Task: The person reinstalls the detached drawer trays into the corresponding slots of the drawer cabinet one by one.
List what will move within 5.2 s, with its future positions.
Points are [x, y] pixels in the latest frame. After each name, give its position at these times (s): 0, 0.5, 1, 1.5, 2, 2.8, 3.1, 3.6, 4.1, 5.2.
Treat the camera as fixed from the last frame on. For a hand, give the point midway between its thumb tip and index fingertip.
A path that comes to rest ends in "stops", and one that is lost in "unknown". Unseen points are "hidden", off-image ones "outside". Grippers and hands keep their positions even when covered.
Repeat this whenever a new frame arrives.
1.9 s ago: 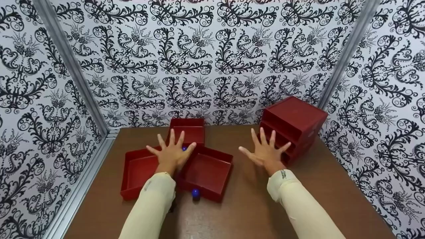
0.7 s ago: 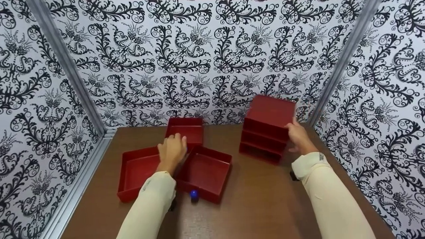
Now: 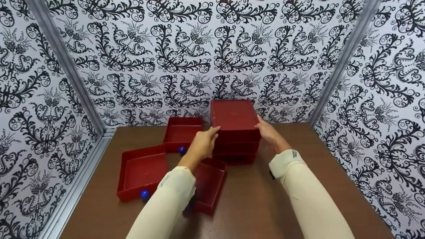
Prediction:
red drawer tray with blue knob: [207, 184] [207, 184] [199, 181] [201, 181] [221, 192] [233, 181] [235, 181] [233, 175] [233, 174] [232, 166]
left hand: [220, 132] [219, 140] [191, 206] [191, 211] [218, 222] [240, 207] [240, 206] [236, 191] [232, 197] [228, 176]

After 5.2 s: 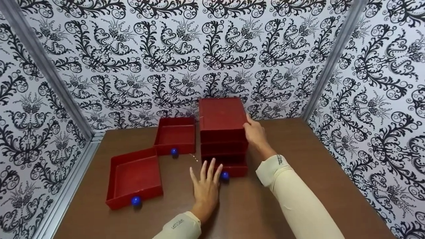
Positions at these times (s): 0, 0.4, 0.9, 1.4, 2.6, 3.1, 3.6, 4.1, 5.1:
red drawer tray with blue knob: [226, 167] [227, 160] [227, 158] [226, 155] [232, 156] stops
red drawer tray with blue knob: [135, 177] [135, 177] [135, 177] [135, 177] [135, 177] [135, 175] [137, 176] [162, 175] [212, 183]
left hand: [222, 177] [222, 169] [228, 169] [228, 168] [186, 174] [151, 192] [150, 194] [176, 193] [229, 206]

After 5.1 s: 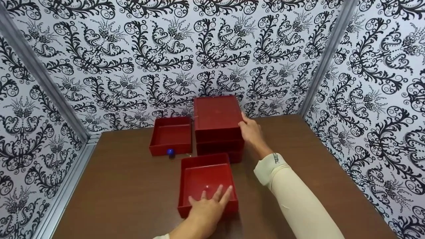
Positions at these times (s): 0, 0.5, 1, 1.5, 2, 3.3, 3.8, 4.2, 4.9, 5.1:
red drawer tray with blue knob: [207, 183] [223, 179] [224, 168] [224, 164] [224, 161] [224, 157] [224, 153] [221, 152] [221, 148] [220, 146]
left hand: [225, 206] [242, 203] [241, 187] [235, 179] [229, 172] [218, 157] [218, 149] [229, 160] [225, 155] [224, 154]

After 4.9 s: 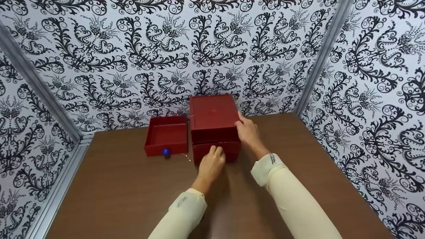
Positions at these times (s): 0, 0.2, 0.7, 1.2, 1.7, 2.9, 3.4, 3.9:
red drawer tray with blue knob: [167, 135] [167, 135] [167, 135] [167, 134] [166, 140] [166, 166] [195, 180] [223, 176]
left hand: [221, 155] [221, 153] [217, 155] [173, 151] [172, 158] [168, 194] [199, 208] [225, 202]

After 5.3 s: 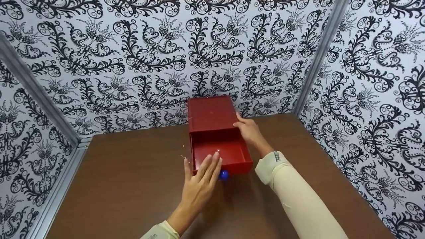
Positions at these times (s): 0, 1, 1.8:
red drawer tray with blue knob: [220, 152] [218, 141] hidden
left hand: [219, 167] [213, 143] unknown

